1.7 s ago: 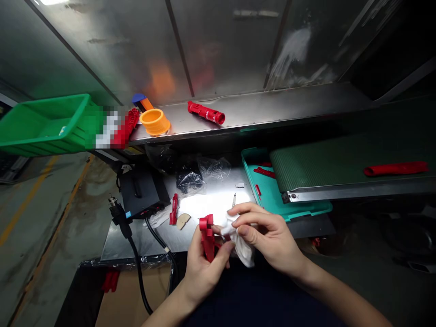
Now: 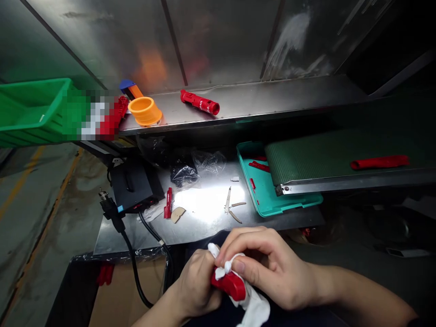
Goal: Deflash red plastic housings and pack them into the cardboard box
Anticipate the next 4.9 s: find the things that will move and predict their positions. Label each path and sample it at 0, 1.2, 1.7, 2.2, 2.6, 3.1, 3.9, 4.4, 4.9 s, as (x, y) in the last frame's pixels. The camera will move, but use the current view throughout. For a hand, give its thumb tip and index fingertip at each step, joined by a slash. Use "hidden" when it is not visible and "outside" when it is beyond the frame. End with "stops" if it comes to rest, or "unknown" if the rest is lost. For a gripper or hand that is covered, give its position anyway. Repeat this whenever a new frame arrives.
red plastic housing: (229, 283) (228, 288) (227, 260) (220, 253) (230, 276) (236, 312) (215, 267) (187, 223) (149, 226)
white cloth: (247, 292) (246, 290) (259, 264) (229, 245) (246, 270) (246, 287) (231, 284) (208, 220) (204, 208)
left hand: (218, 274)/(226, 276) (224, 271)/(229, 259) (217, 261)/(225, 254) (217, 253)/(227, 243) (223, 264)/(226, 257) (233, 280)/(226, 280) (224, 271)/(222, 265) (195, 223)/(191, 227) (153, 213)/(154, 219)
right hand: (232, 268)/(218, 276) (232, 270)/(217, 263) (253, 245)/(239, 235) (236, 245)/(223, 239) (233, 253)/(218, 247) (227, 272)/(217, 275) (227, 285)/(206, 281) (199, 234)/(185, 229) (187, 194)/(189, 189)

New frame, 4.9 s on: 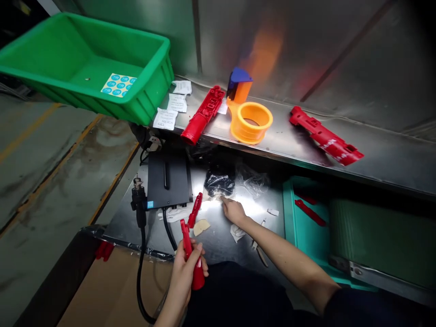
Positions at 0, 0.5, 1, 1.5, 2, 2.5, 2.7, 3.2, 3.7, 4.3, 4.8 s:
red plastic housing: (192, 255) (185, 245) (178, 250) (175, 252) (168, 262) (172, 268) (178, 264) (246, 293) outside (329, 318) (326, 324)
small black clip: hidden hidden hidden hidden (214, 199) (214, 205) (210, 225) (279, 304) outside outside hidden
left hand: (203, 242)/(195, 241) (196, 234)/(189, 235) (187, 239)/(183, 240) (186, 244)/(180, 241) (182, 253)/(174, 250) (187, 258)/(177, 253) (195, 256)/(185, 247) (278, 300)/(254, 276) outside/(331, 294) outside/(307, 269) outside/(309, 273)
right hand: (221, 209)/(222, 202) (215, 207)/(218, 202) (214, 201)/(218, 197) (212, 199)/(215, 196) (215, 199)/(218, 197) (212, 203)/(215, 200) (211, 223)/(213, 226) (286, 300)/(285, 296) outside outside outside

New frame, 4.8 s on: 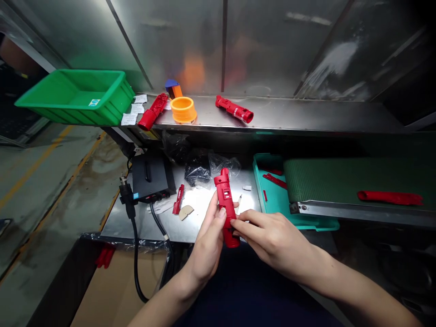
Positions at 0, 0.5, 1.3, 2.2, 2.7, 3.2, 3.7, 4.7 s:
red plastic housing: (227, 208) (226, 208) (220, 202) (211, 202) (208, 206) (206, 203) (204, 205) (211, 204)
left hand: (223, 207)/(223, 189) (223, 209)/(221, 190) (220, 208)/(214, 187) (210, 222)/(193, 195) (211, 233)/(194, 195) (223, 223)/(199, 190) (224, 225)/(198, 193) (233, 224)/(214, 196)
right hand: (241, 229)/(229, 227) (237, 231)/(230, 229) (237, 232)/(227, 224) (231, 230)/(231, 227) (231, 231)/(232, 225) (232, 229)/(229, 221) (228, 226)/(228, 216) (235, 225)/(235, 216)

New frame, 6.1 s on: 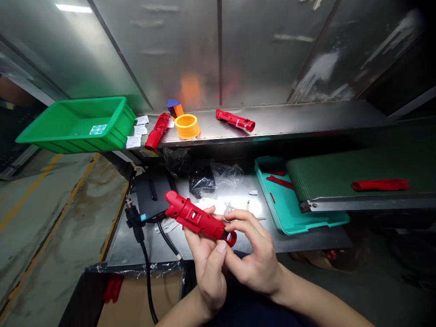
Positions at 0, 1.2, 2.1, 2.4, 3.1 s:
red plastic housing: (199, 219) (238, 205) (211, 223) (207, 221) (197, 217)
small black clip: (228, 237) (265, 222) (220, 235) (217, 236) (204, 233)
left hand: (221, 238)/(203, 212) (251, 222)/(241, 200) (220, 223)/(209, 213) (217, 221)/(207, 211) (205, 216)/(199, 208)
right hand: (226, 242)/(226, 233) (258, 231)/(261, 226) (257, 224)/(258, 220) (260, 226)/(263, 223) (259, 207)/(261, 207)

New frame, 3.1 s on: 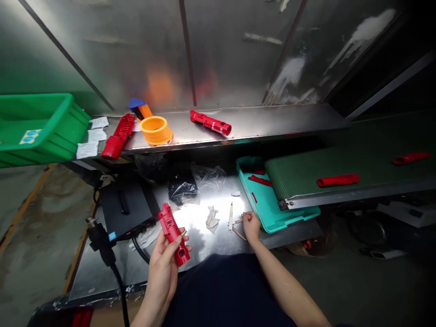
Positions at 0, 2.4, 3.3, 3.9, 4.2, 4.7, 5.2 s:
red plastic housing: (173, 234) hidden (199, 230) (191, 242) (206, 237) (215, 243) (209, 251)
small black clip: (181, 253) (234, 268) (214, 250) (201, 264) (217, 263) (227, 272) (220, 280)
metal flush cutters: (238, 228) (238, 228) (238, 228) (250, 240) (253, 236) (238, 253) (229, 263)
right hand: (242, 210)/(244, 210) (233, 276)/(222, 263) (244, 224)/(242, 221) (243, 244)/(246, 244) (256, 245)/(241, 233) (249, 241)/(245, 243) (241, 251)/(235, 244)

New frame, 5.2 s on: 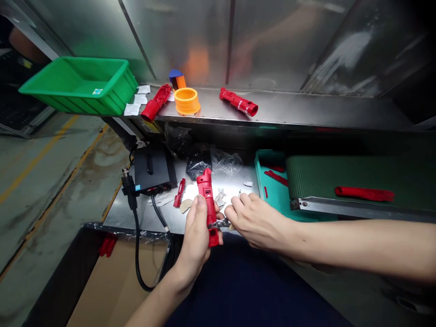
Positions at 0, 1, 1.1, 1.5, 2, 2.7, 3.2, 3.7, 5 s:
red plastic housing: (208, 207) (181, 197) (180, 192) (193, 192) (197, 202) (214, 198) (220, 218) (233, 219) (235, 215)
small black clip: (213, 231) (187, 211) (191, 204) (199, 212) (206, 223) (222, 222) hidden hidden hidden
metal flush cutters: (223, 223) (230, 214) (233, 219) (236, 225) stops
small white scraper piece: (248, 183) (248, 183) (248, 183) (248, 183) (241, 186) (243, 209) (259, 194) (252, 193) (255, 184)
left hand: (204, 193)/(216, 205) (177, 186)/(188, 190) (179, 185)/(185, 185) (184, 181)/(199, 185) (184, 191)/(209, 198) (210, 190)/(221, 190) (239, 219)/(231, 198) (249, 223)/(241, 200) (248, 227)/(245, 207)
right hand: (237, 223)/(234, 216) (230, 221)/(233, 214) (232, 225)/(235, 218) (237, 212)/(239, 208) (237, 183)/(240, 181) (248, 209)/(245, 210) (258, 197)/(252, 196) (251, 202)/(247, 202) (257, 191)/(251, 194)

